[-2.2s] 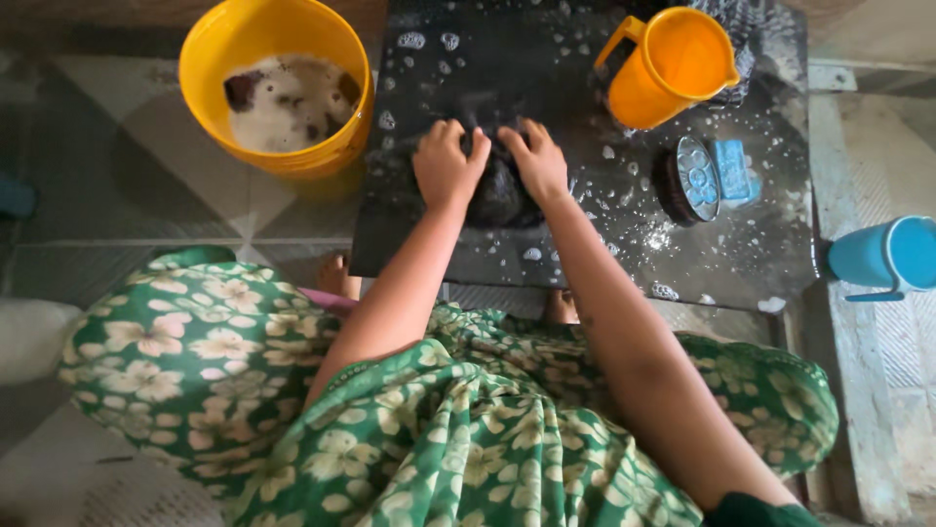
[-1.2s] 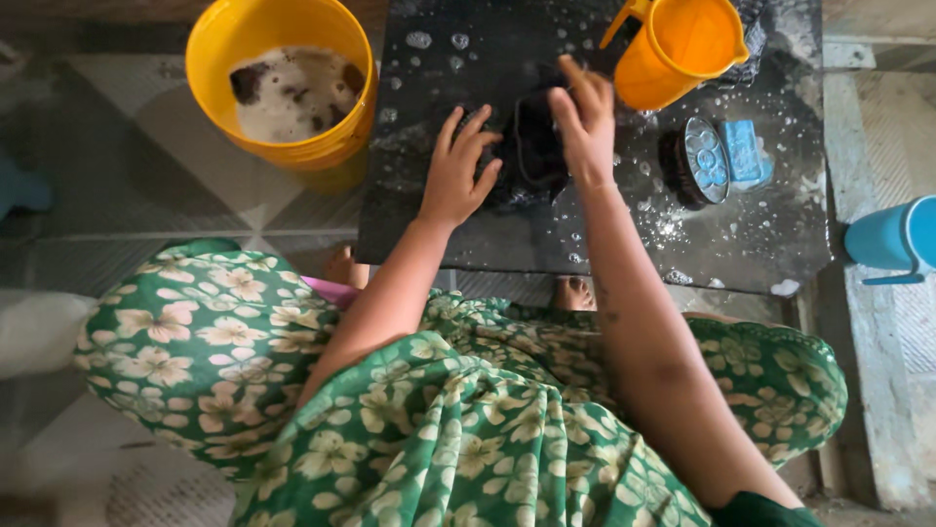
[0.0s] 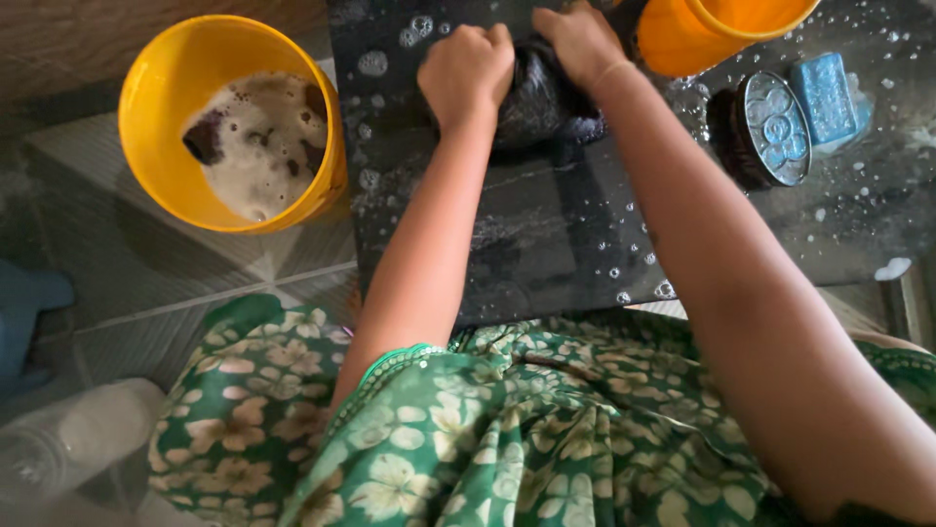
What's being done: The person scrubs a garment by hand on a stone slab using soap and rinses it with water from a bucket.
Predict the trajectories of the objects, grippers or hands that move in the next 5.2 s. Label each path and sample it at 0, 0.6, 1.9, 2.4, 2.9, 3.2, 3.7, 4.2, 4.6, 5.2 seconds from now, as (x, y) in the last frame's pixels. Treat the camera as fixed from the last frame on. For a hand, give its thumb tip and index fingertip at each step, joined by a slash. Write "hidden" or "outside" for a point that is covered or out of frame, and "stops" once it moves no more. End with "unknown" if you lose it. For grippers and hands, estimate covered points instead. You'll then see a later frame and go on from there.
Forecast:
dark grey wet garment: (532, 97) (517, 91) (553, 119) (529, 140) (505, 150) (513, 152) (562, 51) (507, 126) (518, 137) (523, 134)
left hand: (492, 25)/(487, 48) (483, 102)/(477, 84) (456, 145)/(442, 116) (454, 142)/(437, 111) (461, 144)/(439, 113) (463, 137)/(449, 106) (466, 136)/(455, 105) (464, 136)/(447, 106) (498, 133)/(475, 86) (516, 78)/(495, 76)
right hand: (541, 14)/(553, 26) (508, 131)/(520, 105) (558, 126)/(592, 72) (500, 206)/(502, 154) (509, 153)/(557, 79) (527, 157)/(554, 121) (579, 81)/(624, 40) (519, 163)/(539, 118) (523, 163)/(538, 111) (538, 74)/(542, 72)

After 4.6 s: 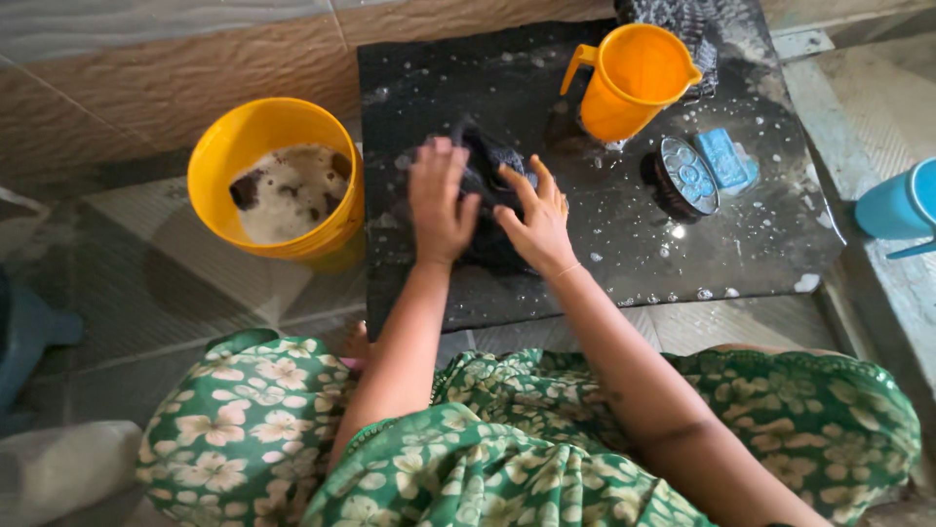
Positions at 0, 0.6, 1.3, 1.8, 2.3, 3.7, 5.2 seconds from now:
oval blue scrub brush: (684, 177) (684, 177) (684, 177) (684, 177) (653, 178) (625, 134) (551, 161)
left hand: (469, 187)/(449, 148) (483, 144)/(467, 142) (464, 158)/(452, 139) (500, 240)/(474, 183) (506, 250)/(478, 191) (440, 184)/(373, 152) (480, 264)/(416, 166)
right hand: (491, 212)/(502, 171) (502, 141)/(506, 140) (487, 164)/(494, 144) (541, 200)/(543, 169) (622, 181)/(636, 137) (586, 129)/(616, 88) (533, 184)/(524, 153)

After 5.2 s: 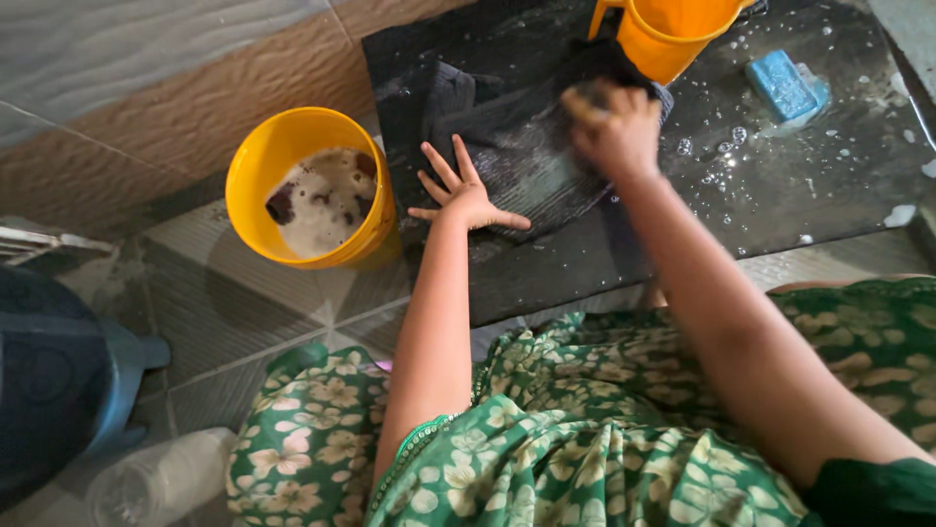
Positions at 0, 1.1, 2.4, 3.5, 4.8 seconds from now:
dark grey wet garment: (529, 146) (516, 145) (536, 142) (509, 135) (516, 149)
oval blue scrub brush: (597, 102) (629, 108) (485, 172) (550, 106) (515, 120)
left hand: (529, 229)/(447, 135) (523, 216)/(442, 131) (510, 208)/(450, 148) (513, 195)/(451, 136) (514, 199)/(455, 141)
right hand: (576, 132)/(563, 99) (584, 127)/(578, 90) (488, 177)/(473, 147) (527, 134)/(520, 95) (516, 142)/(495, 112)

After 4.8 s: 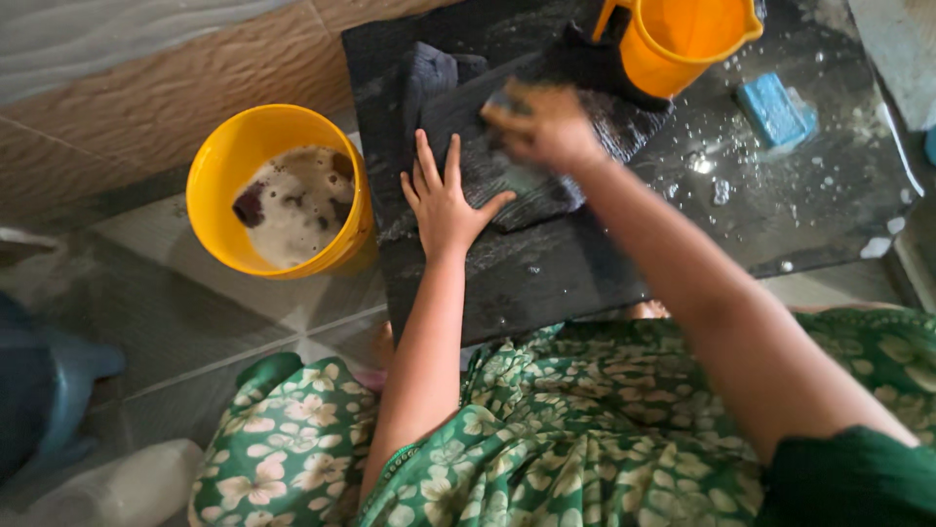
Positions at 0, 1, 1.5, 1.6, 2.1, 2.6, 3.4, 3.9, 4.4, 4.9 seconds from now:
dark grey wet garment: (515, 143) (527, 127) (528, 125) (523, 131) (538, 122) (524, 18) (484, 144) (486, 145) (480, 165) (488, 155)
oval blue scrub brush: (515, 114) (524, 158) (534, 166) (603, 137) (683, 104) (712, 102) (488, 147) (464, 172) (516, 112) (553, 103)
left hand: (512, 195)/(452, 135) (507, 195)/(451, 135) (510, 191)/(452, 133) (512, 190)/(439, 137) (487, 148)/(456, 132) (512, 24)/outside (447, 187)/(420, 150) stops
right hand: (514, 137)/(493, 105) (523, 181)/(510, 149) (529, 186)/(518, 154) (589, 158)/(582, 124) (657, 123)/(676, 86) (684, 112)/(712, 76) (487, 171)/(461, 144) (469, 178)/(452, 145) (502, 136)/(491, 102) (533, 119)/(528, 78)

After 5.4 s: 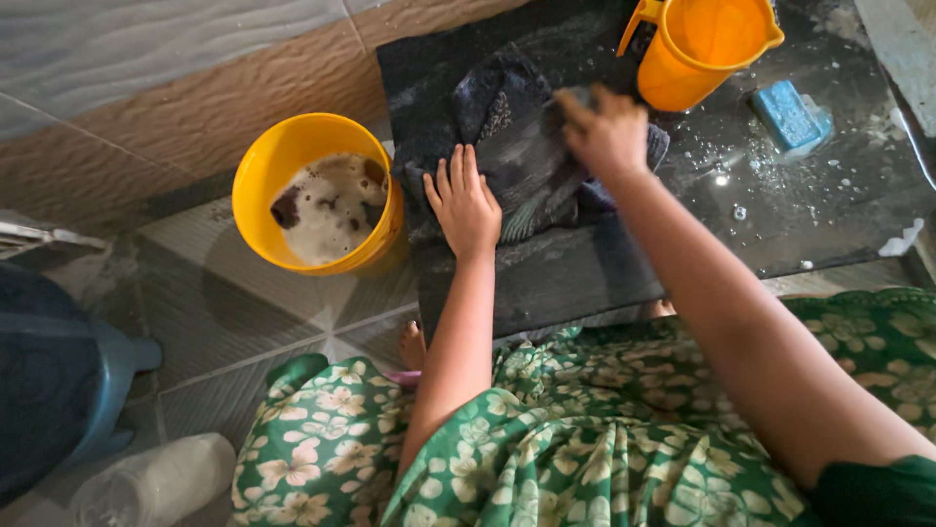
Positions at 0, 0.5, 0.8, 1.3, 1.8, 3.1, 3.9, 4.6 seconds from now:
oval blue scrub brush: (585, 107) (545, 124) (560, 116) (616, 116) (609, 122) (604, 102) (582, 127) (501, 166)
right hand: (563, 135)/(552, 99) (537, 151)/(522, 119) (545, 135)/(538, 102) (586, 130)/(590, 88) (588, 141)/(585, 103) (578, 114)/(574, 75) (564, 150)/(562, 108) (498, 179)/(488, 147)

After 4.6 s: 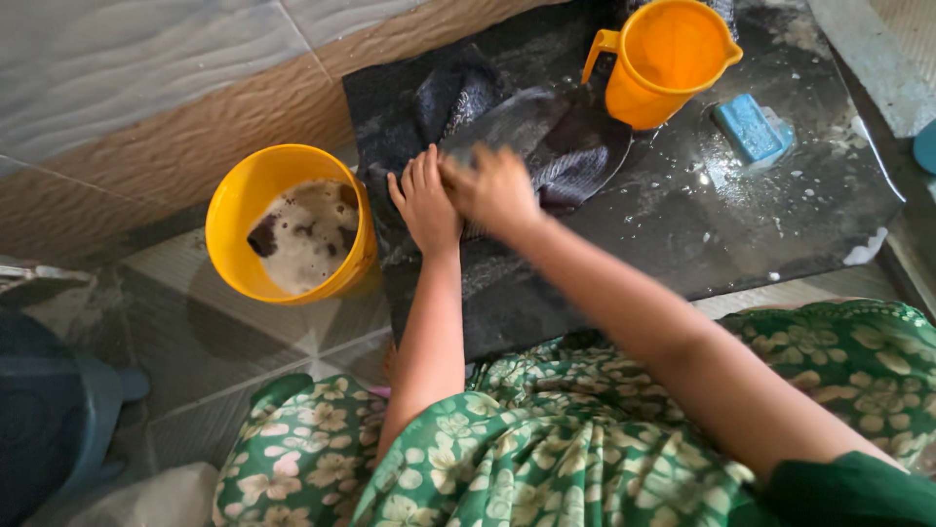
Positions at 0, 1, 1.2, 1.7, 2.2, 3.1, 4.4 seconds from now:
dark grey wet garment: (505, 143) (508, 90) (502, 10) (488, 146) (500, 145) (504, 154) (494, 158)
oval blue scrub brush: (471, 167) (614, 122) (627, 97) (612, 99) (497, 153) (567, 98) (577, 112)
left hand: (444, 171)/(431, 145) (452, 19)/(458, 15) (412, 18)/outside (423, 135)/(387, 122) (530, 233)/(463, 168) (483, 203)/(472, 171) (480, 203)/(469, 172)
right hand: (469, 180)/(458, 149) (601, 139)/(611, 98) (614, 121)/(630, 76) (595, 106)/(618, 60) (497, 176)/(477, 150) (546, 115)/(542, 78) (551, 131)/(553, 97)

